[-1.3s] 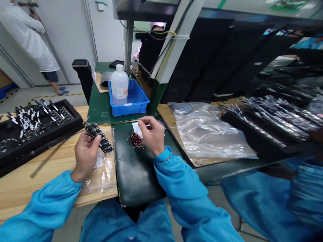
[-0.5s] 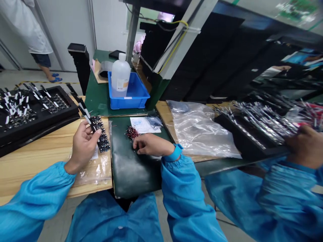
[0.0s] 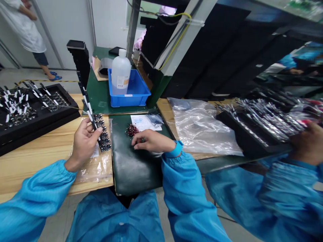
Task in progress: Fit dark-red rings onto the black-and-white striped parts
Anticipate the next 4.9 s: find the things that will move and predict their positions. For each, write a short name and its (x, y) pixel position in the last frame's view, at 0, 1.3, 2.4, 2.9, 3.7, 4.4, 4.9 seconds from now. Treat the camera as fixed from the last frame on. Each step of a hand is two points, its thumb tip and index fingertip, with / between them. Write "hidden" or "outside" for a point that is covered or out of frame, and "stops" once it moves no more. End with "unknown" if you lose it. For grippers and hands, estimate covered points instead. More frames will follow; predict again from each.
bunch of black-and-white striped parts: (100, 131) (104, 133) (106, 132) stops
left hand: (104, 127)/(97, 116) (109, 132)/(101, 116) (112, 138)/(114, 136) (112, 136)/(113, 137) (111, 136)/(105, 122) stops
right hand: (136, 147)/(133, 147) (118, 134)/(118, 136) (119, 135)/(122, 132) (117, 136)/(117, 135) (118, 137)/(117, 139) stops

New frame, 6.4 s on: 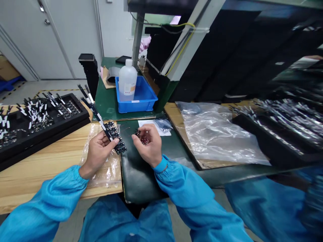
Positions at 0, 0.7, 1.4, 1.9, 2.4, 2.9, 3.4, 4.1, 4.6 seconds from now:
bunch of black-and-white striped parts: (112, 135) (114, 139) (115, 144) (110, 138) (108, 136) (106, 134) (106, 134) stops
left hand: (119, 140)/(116, 131) (122, 147)/(120, 144) (124, 149)/(121, 146) (119, 142)/(117, 140) unknown
right hand: (133, 137)/(137, 132) (128, 141)/(128, 137) (128, 141)/(126, 138) (130, 137)/(129, 139) (148, 127)/(148, 126) (143, 134)/(141, 130) (148, 130)/(151, 127) (150, 132)/(148, 131) (148, 135)/(147, 135)

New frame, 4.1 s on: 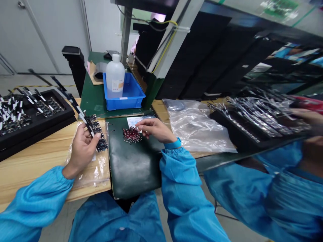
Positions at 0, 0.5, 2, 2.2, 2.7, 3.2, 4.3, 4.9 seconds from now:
bunch of black-and-white striped parts: (95, 132) (96, 132) (103, 131) (103, 130) (100, 132) (102, 132) stops
left hand: (101, 133)/(94, 122) (101, 133)/(95, 122) (108, 140)/(109, 142) (108, 139)/(108, 141) (106, 137)/(104, 127) (108, 138)/(94, 118) (109, 139)/(103, 123) (110, 139)/(104, 125)
right hand: (138, 128)/(136, 127) (136, 131)/(135, 131) (113, 143)/(113, 144) (110, 142)/(110, 141) (114, 135)/(115, 137) (113, 140)/(113, 142) stops

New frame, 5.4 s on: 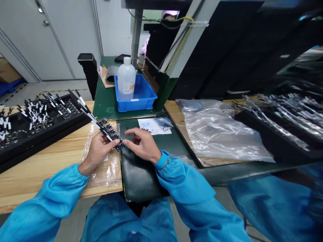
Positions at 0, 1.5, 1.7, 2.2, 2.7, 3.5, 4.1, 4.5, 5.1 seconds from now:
bunch of black-and-white striped parts: (108, 132) (106, 143) (106, 143) (104, 136) (105, 134) (110, 131) (109, 127) stops
left hand: (120, 140)/(115, 134) (119, 143)/(121, 141) (119, 143)/(121, 142) (115, 141)/(112, 142) (115, 136)/(107, 129) (120, 143)/(114, 126) (118, 139)/(113, 126) stops
right hand: (125, 140)/(126, 135) (125, 142)/(120, 139) (124, 142)/(120, 141) (149, 122)/(148, 124) (151, 139)/(144, 138) (144, 126)/(144, 125) (142, 130)/(144, 129) (129, 138)/(130, 137) (125, 141)/(123, 142)

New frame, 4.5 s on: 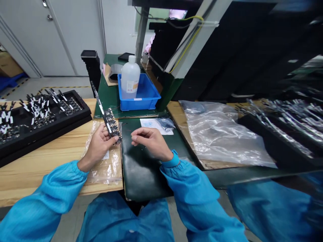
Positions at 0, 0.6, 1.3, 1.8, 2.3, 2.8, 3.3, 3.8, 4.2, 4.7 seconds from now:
bunch of black-and-white striped parts: (112, 124) (113, 125) (114, 125) (115, 125) (115, 126) (114, 125) (108, 126) (106, 131) (108, 136) (109, 138)
left hand: (121, 136)/(115, 124) (121, 137)/(114, 123) (123, 138)/(116, 123) (123, 139)/(118, 125) (123, 140)/(119, 126) (123, 139)/(120, 129) (122, 138)/(117, 132) (123, 140)/(121, 139) (123, 143)/(123, 143) (125, 147)/(123, 140)
right hand: (132, 137)/(132, 136) (127, 140)/(125, 140) (126, 140)/(129, 138) (126, 141)/(129, 138) (127, 141)/(130, 139) (127, 142)/(128, 139) (134, 134)/(136, 130) (128, 140)/(125, 139) stops

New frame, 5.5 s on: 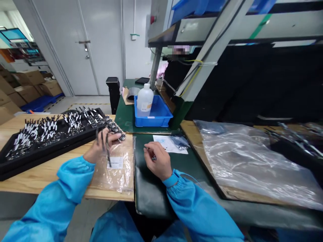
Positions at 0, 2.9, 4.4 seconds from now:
bunch of black-and-white striped parts: (111, 130) (93, 118) (93, 118)
bunch of black-and-white striped parts: (74, 123) (73, 122) (117, 158)
left hand: (122, 134)/(119, 132) (79, 110)/(76, 110) (122, 131)/(117, 142)

